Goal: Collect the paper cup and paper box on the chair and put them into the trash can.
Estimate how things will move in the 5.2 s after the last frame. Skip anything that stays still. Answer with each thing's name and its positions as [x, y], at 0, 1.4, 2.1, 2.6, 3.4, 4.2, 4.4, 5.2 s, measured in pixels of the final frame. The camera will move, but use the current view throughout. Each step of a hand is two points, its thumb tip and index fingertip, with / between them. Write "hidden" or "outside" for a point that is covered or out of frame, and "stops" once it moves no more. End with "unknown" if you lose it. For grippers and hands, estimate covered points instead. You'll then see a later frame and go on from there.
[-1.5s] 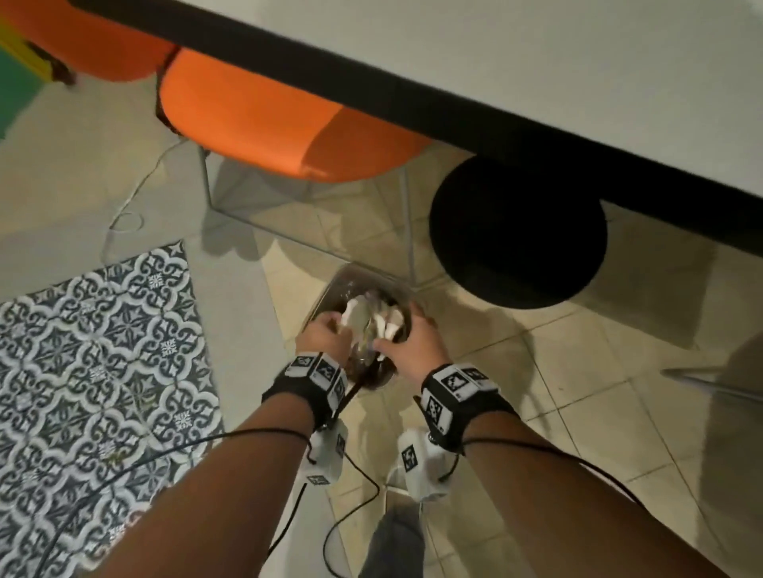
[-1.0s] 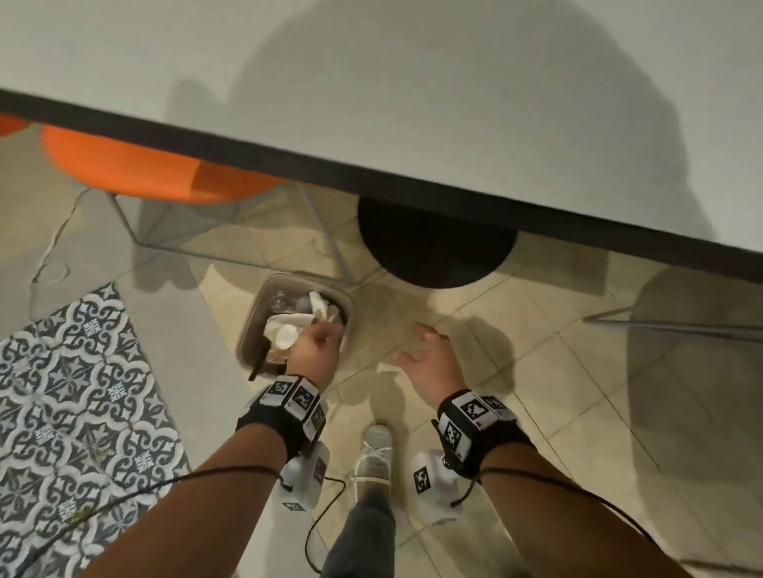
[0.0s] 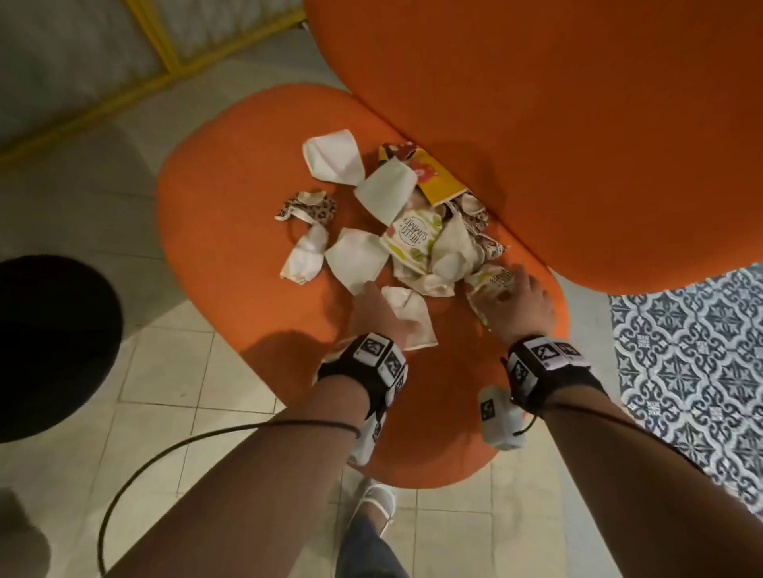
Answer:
flattened white paper cups: [410, 316] [359, 292] [300, 308] [251, 334] outside outside outside hidden
green and orange patterned paper cups: [489, 286] [398, 319] [394, 284] [345, 296] outside outside outside outside
left hand: [420, 320]/[374, 287] [374, 306]/[359, 297] [305, 315]/[293, 317] [255, 341]/[247, 344] outside outside outside [276, 318]/[271, 307]
right hand: [475, 293]/[519, 266] [406, 324]/[413, 295] [398, 282]/[400, 275] [330, 299]/[357, 270] outside outside outside [378, 299]/[375, 282]

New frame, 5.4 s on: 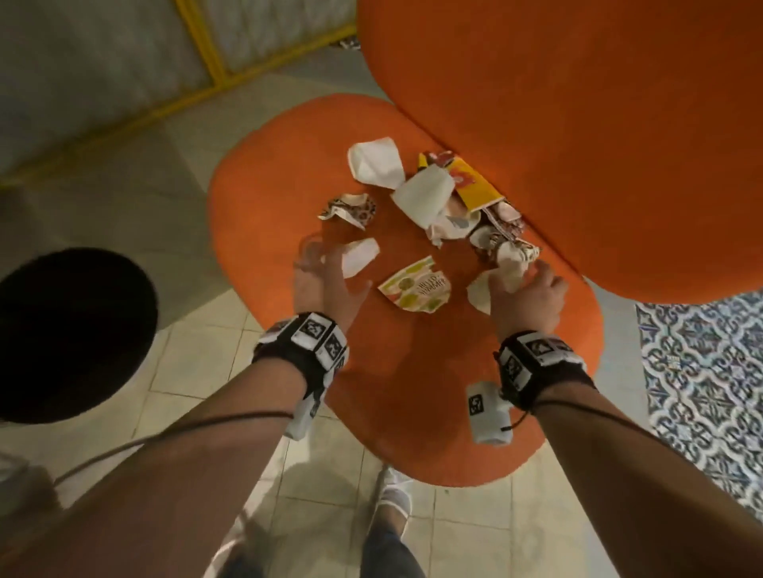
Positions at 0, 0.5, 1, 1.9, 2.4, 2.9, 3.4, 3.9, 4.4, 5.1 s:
small crushed white paper cup: [359, 256] [369, 247] [442, 292] [225, 380] outside outside outside outside hidden hidden
Hello Summer printed paper cup: [416, 287] [416, 287] [427, 269] [233, 393] outside outside outside outside outside hidden
crumpled cream paper cup: [495, 284] [512, 278] [496, 246] [302, 331] outside outside outside outside outside hidden
left hand: [372, 276]/[344, 250] [381, 265]/[353, 232] [445, 314]/[442, 282] [228, 388]/[225, 396] outside outside outside outside outside [291, 311]/[286, 292]
right hand: [495, 274]/[537, 265] [502, 284]/[513, 289] [488, 247]/[506, 245] [288, 345]/[303, 345] outside outside outside outside outside [361, 282]/[348, 262]

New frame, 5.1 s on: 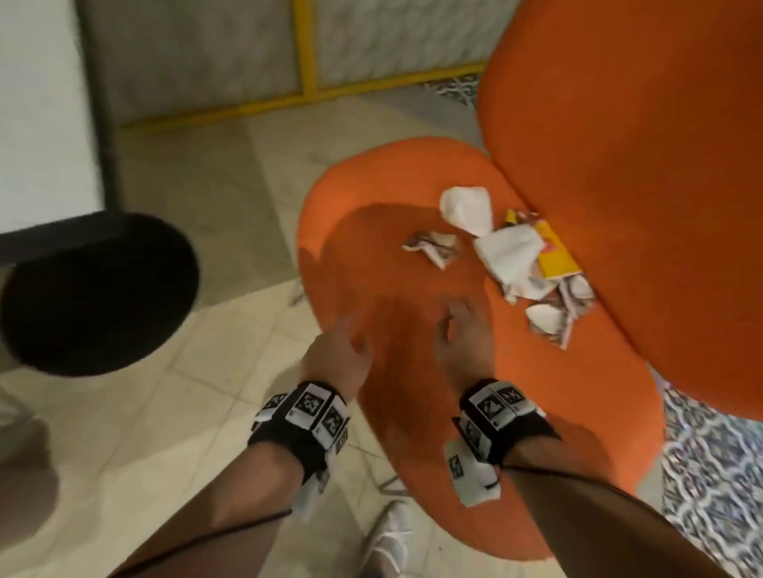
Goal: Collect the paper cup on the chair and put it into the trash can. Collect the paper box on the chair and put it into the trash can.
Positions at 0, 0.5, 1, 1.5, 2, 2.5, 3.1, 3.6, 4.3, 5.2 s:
crushed leopard-print paper cup: [433, 247] [446, 242] [461, 191] [479, 206] [448, 234] [341, 300] outside outside outside hidden
flattened white paper cup: [466, 209] [466, 209] [466, 209] [476, 227] [448, 252] [363, 308] outside outside outside hidden
large flattened white paper cup: [508, 253] [508, 253] [508, 253] [487, 248] [468, 272] [422, 298] outside outside outside hidden
crushed leopard-print paper cup: [550, 322] [546, 316] [561, 291] [511, 243] [494, 260] [450, 282] outside outside outside hidden
left hand: [371, 334]/[367, 313] [463, 284]/[456, 238] [484, 205]/[460, 172] [482, 213]/[484, 190] [455, 251]/[444, 210] [362, 319]/[321, 269] outside outside outside [209, 368]/[228, 359]
right hand: [443, 321]/[433, 298] [521, 319]/[553, 302] [534, 286]/[561, 288] [499, 244]/[517, 238] [475, 272]/[494, 249] [433, 296]/[443, 275] outside outside outside [294, 345]/[291, 324]

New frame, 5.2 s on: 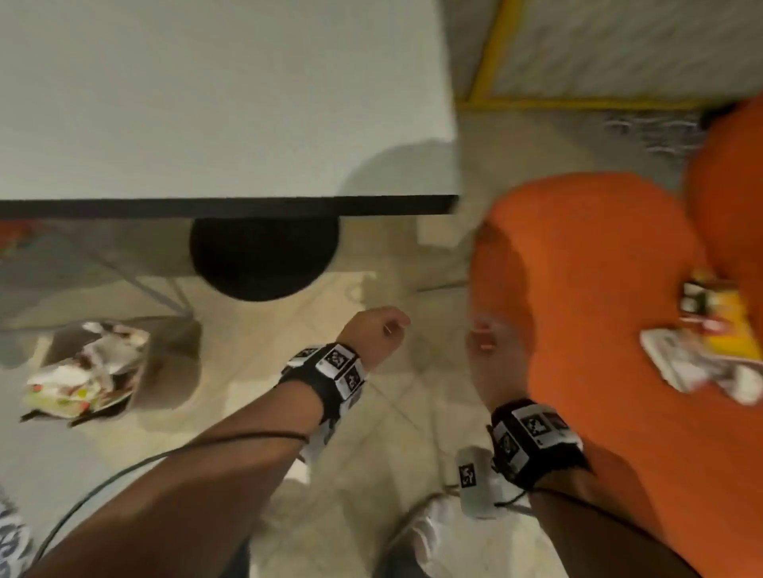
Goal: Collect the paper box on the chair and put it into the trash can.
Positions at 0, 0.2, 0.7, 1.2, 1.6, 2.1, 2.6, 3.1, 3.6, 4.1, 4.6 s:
pastel patterned crushed paper box: [676, 358] [676, 358] [684, 362] [713, 284] [698, 312] [617, 262] [533, 362] [404, 378] [96, 422] outside [96, 337]
yellow paper box with red bear: [727, 324] [727, 324] [727, 324] [728, 342] [732, 344] [708, 333] [638, 345] [536, 326] [178, 327] [70, 326] [120, 334]
crumpled leopard-print paper cup: [739, 381] [739, 381] [739, 381] [705, 379] [705, 368] [712, 366] [643, 384] [543, 370] [182, 368] hidden hidden
left hand: [399, 330]/[410, 328] [557, 340]/[559, 338] [712, 370]/[681, 323] [750, 274]/[715, 266] [732, 315]/[712, 284] [657, 260]/[641, 227] [565, 361]/[547, 323] [422, 372]/[398, 344] [77, 415]/[57, 408] outside [75, 360]/[68, 330]
right hand: [471, 335]/[470, 316] [664, 378]/[659, 363] [762, 354]/outside [723, 357]/[757, 382] [725, 343]/[748, 374] [706, 336]/[709, 338] [638, 349]/[640, 358] [536, 336]/[544, 340] [174, 328]/[183, 325] [63, 338]/[73, 332] [106, 353]/[124, 339]

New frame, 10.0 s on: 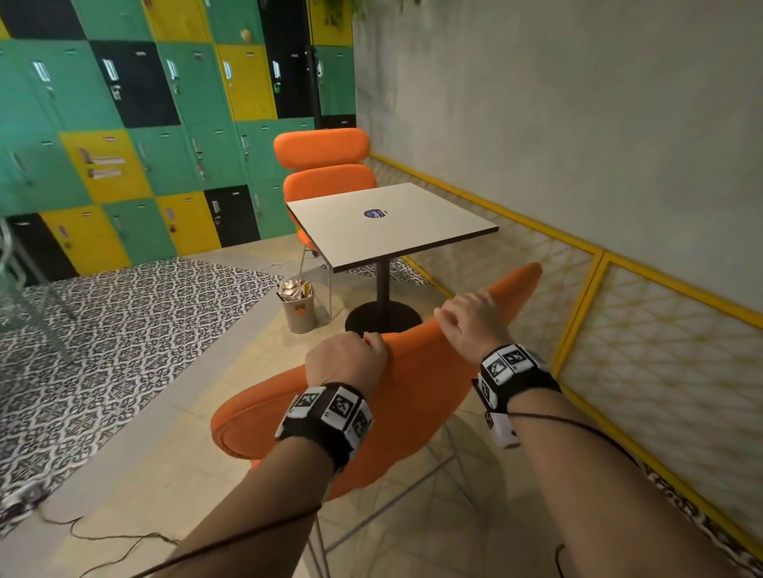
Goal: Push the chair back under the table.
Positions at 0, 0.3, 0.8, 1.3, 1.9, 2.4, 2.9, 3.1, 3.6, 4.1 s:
orange chair: [387, 393] [388, 402] [377, 440] [384, 412] [419, 339] [444, 301] [443, 269] [443, 262] [436, 250] [434, 252]
left hand: [366, 336]/[358, 361] [367, 334]/[359, 370] [313, 377]/[290, 414] [323, 326]/[307, 354] [397, 254]/[387, 276] [446, 220]/[438, 237] [442, 197]/[437, 212] [443, 193]/[438, 207] [440, 184]/[437, 197] [449, 190]/[444, 194]
right hand: [437, 306]/[447, 327] [443, 311]/[453, 335] [419, 374]/[432, 400] [383, 346]/[416, 360] [441, 286]/[461, 272] [480, 241]/[490, 232] [474, 210]/[480, 206] [474, 203]/[480, 199] [468, 195]/[472, 192] [472, 202]/[473, 186]

